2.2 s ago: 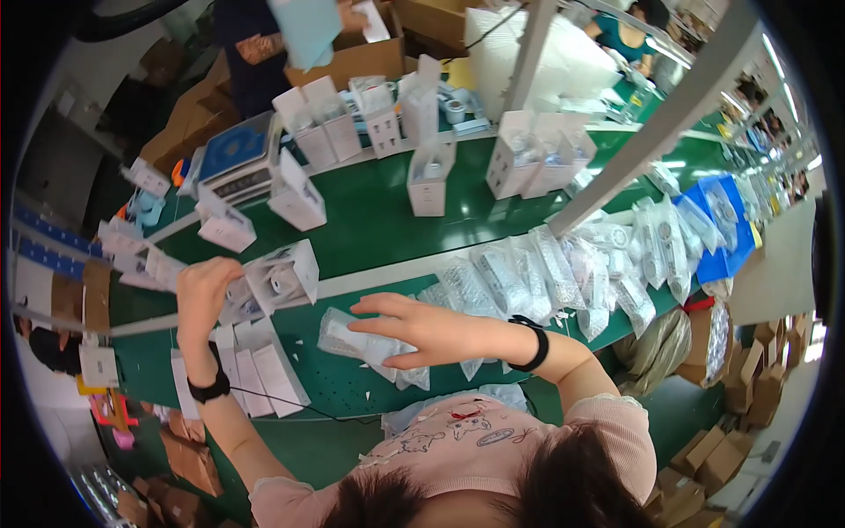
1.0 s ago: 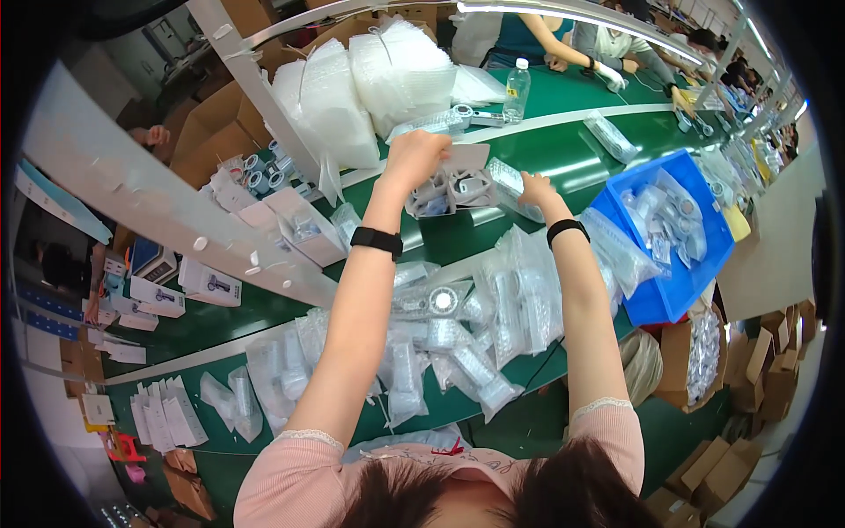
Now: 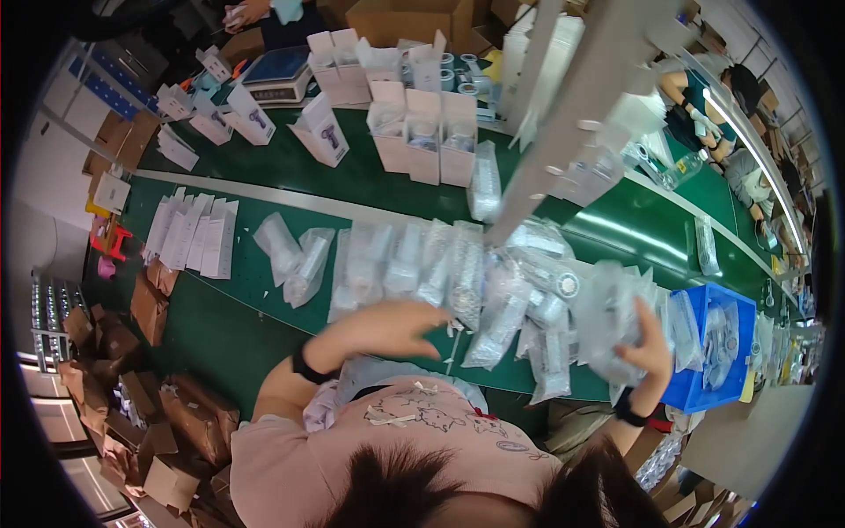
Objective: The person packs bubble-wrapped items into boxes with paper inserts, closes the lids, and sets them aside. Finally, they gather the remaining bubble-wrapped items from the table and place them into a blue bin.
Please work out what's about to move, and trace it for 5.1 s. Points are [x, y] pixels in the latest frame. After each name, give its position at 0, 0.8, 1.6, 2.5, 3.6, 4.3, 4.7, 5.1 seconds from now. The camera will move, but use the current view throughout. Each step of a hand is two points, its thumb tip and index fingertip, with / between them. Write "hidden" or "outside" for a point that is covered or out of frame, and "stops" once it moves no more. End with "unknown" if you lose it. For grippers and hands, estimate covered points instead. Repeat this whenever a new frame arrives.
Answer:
white product box: [220, 240] [220, 240] [269, 260] [262, 254] [273, 231] [250, 219] [253, 213] [253, 182]
bubble-wrapped handheld fan: [607, 321] [287, 233] [348, 275] stops
bubble-wrapped handheld fan: [485, 182] [485, 182] [467, 189] [359, 217] [300, 241] hidden hidden hidden
small accessory packet: hidden hidden hidden hidden [527, 265] [279, 235] [297, 231] [340, 226]
left hand: [427, 345]/[440, 310] [332, 283]/[340, 266] [275, 290]/[271, 250] [291, 265]/[282, 225] [294, 261]/[267, 238] [280, 231]/[271, 227] [282, 228]/[275, 226] [283, 219]/[276, 205]
right hand: [617, 350]/[626, 294] [285, 236]/[307, 207] [394, 204]/[405, 201] [303, 214]/[350, 206] [514, 261]/[524, 257] [302, 238]/[293, 229] [297, 273]/[293, 249] [335, 245]/[375, 196]

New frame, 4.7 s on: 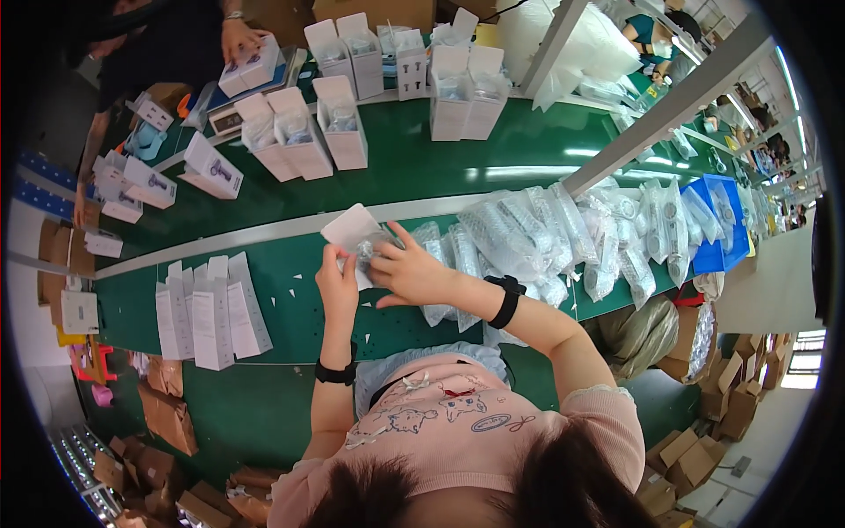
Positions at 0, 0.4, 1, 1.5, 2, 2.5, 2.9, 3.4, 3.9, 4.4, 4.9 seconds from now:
white product box: [359, 244] [410, 190] [566, 85] [521, 103] stops
white product box: [248, 310] [248, 310] [266, 311] [355, 297] [366, 256] [401, 245] [401, 242] [400, 248] [377, 264] stops
bubble-wrapped handheld fan: hidden hidden hidden hidden hidden [583, 213] [595, 205] [428, 230] [386, 268] stops
small accessory packet: [374, 251] [434, 225] hidden hidden hidden hidden hidden hidden hidden hidden hidden
small accessory packet: hidden hidden hidden hidden hidden hidden hidden hidden [589, 224] [396, 282] [383, 280]
left hand: [352, 254]/[342, 256] [344, 244]/[326, 232] [281, 328]/[262, 290] [354, 279]/[323, 256] [384, 275]/[350, 232] [413, 270]/[392, 233] [417, 273]/[383, 243] [419, 280]/[381, 261] [394, 289]/[366, 267] [377, 269]/[366, 265] [370, 266]/[365, 263]
right hand: [394, 298]/[379, 273] [440, 247]/[460, 180] [560, 93]/[600, 93] [503, 176]/[512, 154] [555, 217]/[570, 205] [549, 209]/[565, 193] [579, 202]/[599, 174] [411, 262]/[413, 231] [585, 232]/[585, 223] [426, 292]/[416, 287] [400, 302]/[392, 290]

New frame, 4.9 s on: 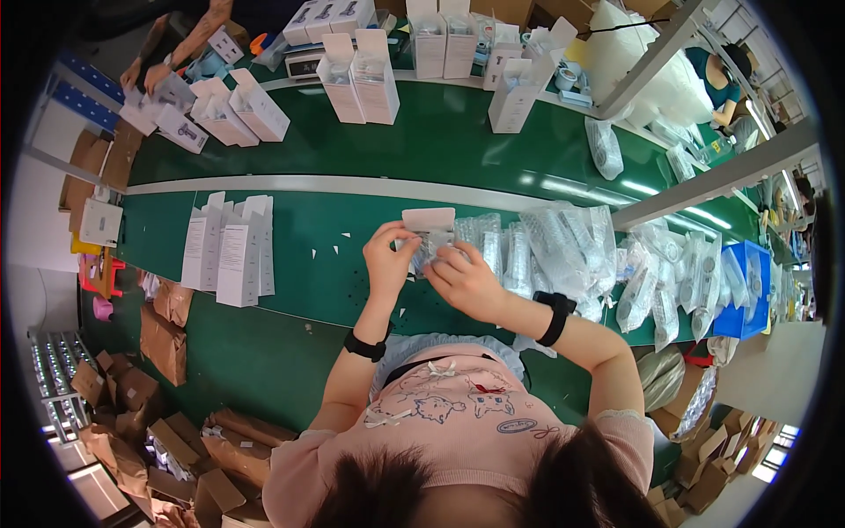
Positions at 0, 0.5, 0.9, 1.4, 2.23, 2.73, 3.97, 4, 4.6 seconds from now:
white product box: [429, 242] [433, 240] [430, 236] [603, 139] [574, 127] stops
white product box: hidden hidden [263, 263] [285, 274] [361, 252] [387, 223] [432, 225] stops
bunch of empty white boxes: [228, 248] [228, 248] [228, 248] [242, 257] [294, 241] stops
bubble-wrapped handheld fan: [603, 147] [603, 147] [603, 147] [603, 147] [603, 147] [529, 141] [417, 236] [419, 236] hidden
small accessory packet: hidden hidden hidden hidden hidden hidden [623, 253] [625, 251] [457, 258]
left hand: [415, 240]/[411, 236] [270, 228]/[253, 217] [185, 225]/[170, 223] [219, 251]/[209, 237] [334, 240]/[326, 204] [396, 248]/[374, 232] [431, 256]/[399, 223] [431, 254]/[407, 224] [417, 225]/[405, 226]
right hand: [438, 283]/[433, 269] [456, 276]/[462, 231] [437, 278]/[448, 215] [595, 159]/[625, 151] [548, 134]/[567, 121] [534, 114]/[540, 103] [616, 265]/[615, 253] [615, 266]/[614, 254] [494, 253]/[493, 249]

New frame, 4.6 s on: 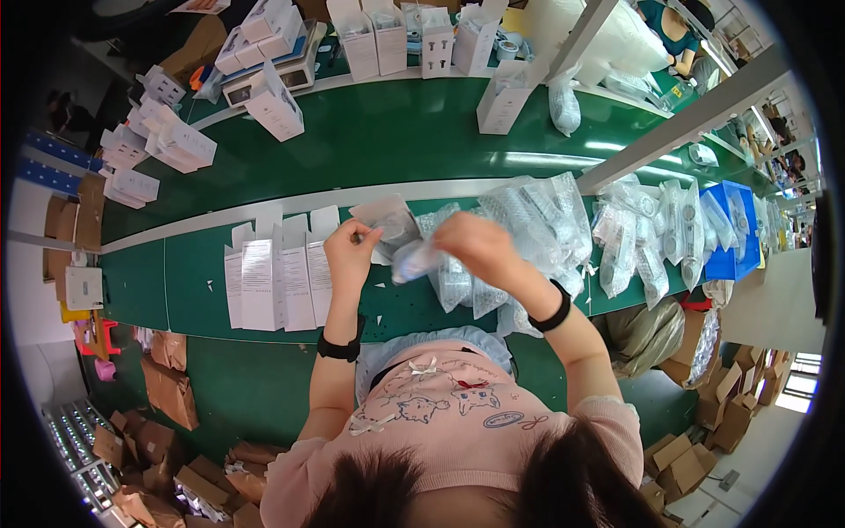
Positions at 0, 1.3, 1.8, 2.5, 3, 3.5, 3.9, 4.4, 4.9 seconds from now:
white product box: [389, 228] [430, 195] [612, 104] [573, 97] stops
white product box: [325, 264] [325, 264] [333, 259] [371, 268] [399, 203] [394, 203] [391, 232] [398, 233] [399, 231]
bubble-wrapped handheld fan: [564, 104] [564, 104] [564, 104] [485, 104] [492, 137] [414, 205] [401, 240] [407, 241] hidden
small accessory packet: [416, 260] [430, 233] hidden hidden hidden hidden hidden hidden hidden
small accessory packet: hidden hidden hidden hidden hidden hidden hidden [577, 194] [401, 243]
left hand: [377, 232]/[365, 237] [394, 218]/[387, 208] [354, 294]/[334, 257] [378, 273]/[350, 232] [408, 246]/[386, 214] [416, 250]/[386, 232] [398, 268]/[370, 241] [403, 251]/[391, 246] [389, 238]/[378, 239]
right hand: [453, 248]/[450, 245] [450, 248]/[457, 194] [613, 107]/[637, 120] [483, 101]/[503, 76] [496, 118]/[503, 101] [416, 227]/[421, 198] [605, 221]/[608, 208] [584, 207]/[589, 204] [417, 236]/[410, 232]

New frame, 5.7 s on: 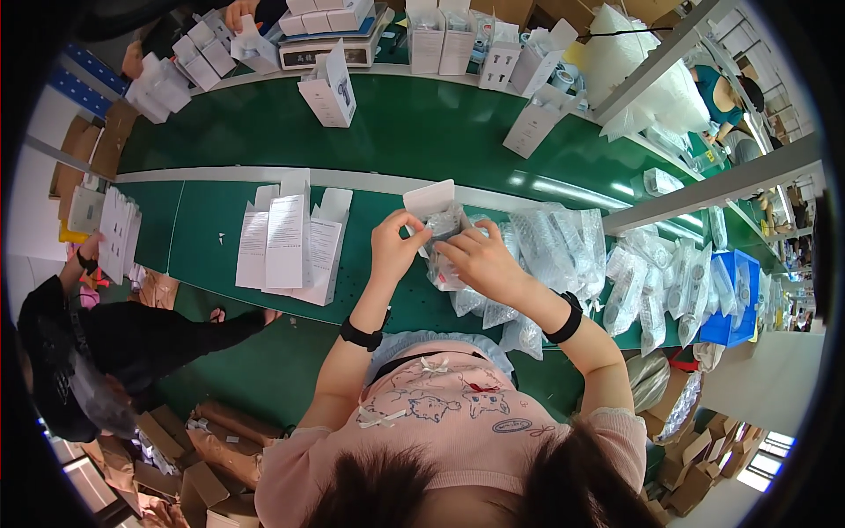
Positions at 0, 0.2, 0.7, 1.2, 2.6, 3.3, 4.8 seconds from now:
white product box: [437, 224] [435, 223] [447, 224] [437, 227] [440, 203] [475, 78] [475, 78]
white product box: [323, 251] [323, 251] [323, 251] [323, 251] [326, 219] [394, 287] [406, 239]
bubble-wrapped handheld fan: [661, 182] [661, 182] [661, 182] [661, 182] [661, 182] [661, 182] [519, 254]
small accessory packet: [445, 264] [441, 247] [443, 247] [436, 235] hidden hidden hidden
left hand: [428, 233]/[417, 232] [423, 235]/[415, 231] [429, 233]/[420, 232] [426, 230]/[416, 229] [345, 273]/[309, 223] [404, 282]/[383, 242] [423, 269]/[379, 237]
right hand: [459, 270]/[441, 246] [456, 254]/[442, 222] [465, 256]/[451, 241] [453, 232]/[440, 216] [459, 239]/[466, 179] [574, 165]/[581, 128] [602, 246]/[606, 228]

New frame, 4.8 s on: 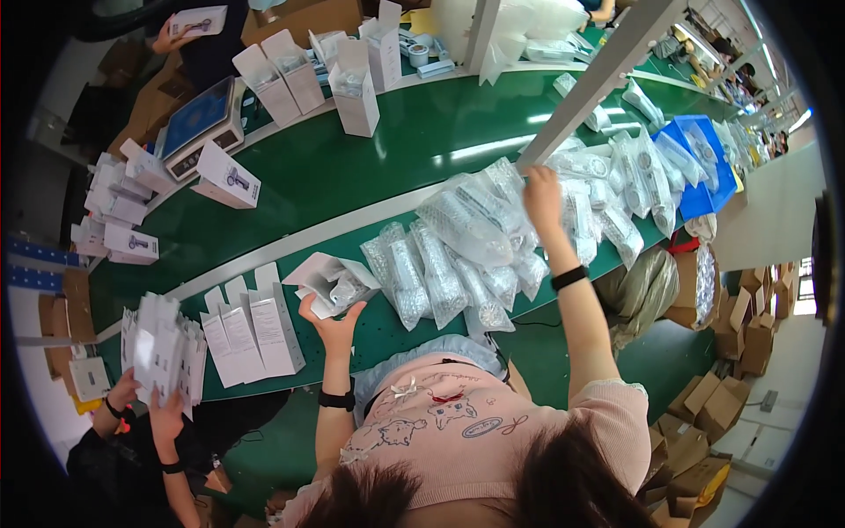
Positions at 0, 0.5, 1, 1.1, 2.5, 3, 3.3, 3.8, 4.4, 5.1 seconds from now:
white product box: [331, 284] [332, 287] [326, 278] [326, 281] [416, 81] [404, 66] stops
white product box: [275, 323] [275, 323] [275, 323] [275, 323] [342, 312] [337, 304] [336, 249] [349, 243] [337, 294] [337, 286]
bubble-wrapped handheld fan: [559, 88] [559, 88] [559, 88] [559, 88] [559, 88] [559, 88] [479, 102] [367, 184] [345, 298] [349, 286]
small accessory packet: hidden [523, 181] [340, 296] [342, 298] [426, 84] hidden hidden hidden hidden hidden
left hand: [360, 302]/[309, 293] [343, 295]/[328, 292] [336, 283]/[325, 280] [337, 284]/[327, 281] [358, 330]/[318, 296] [343, 301]/[312, 282] [359, 275]/[317, 247] [386, 260]/[336, 252] [368, 314]/[314, 303] [364, 306]/[309, 293]
right hand: [525, 191]/[519, 173] [533, 192]/[525, 182] [360, 305]/[350, 293] [365, 301]/[354, 287] [418, 108]/[439, 73] [513, 108]/[524, 79] [483, 108]/[483, 81] [388, 190]/[418, 160] [539, 217]/[542, 203] [513, 195]/[520, 197]

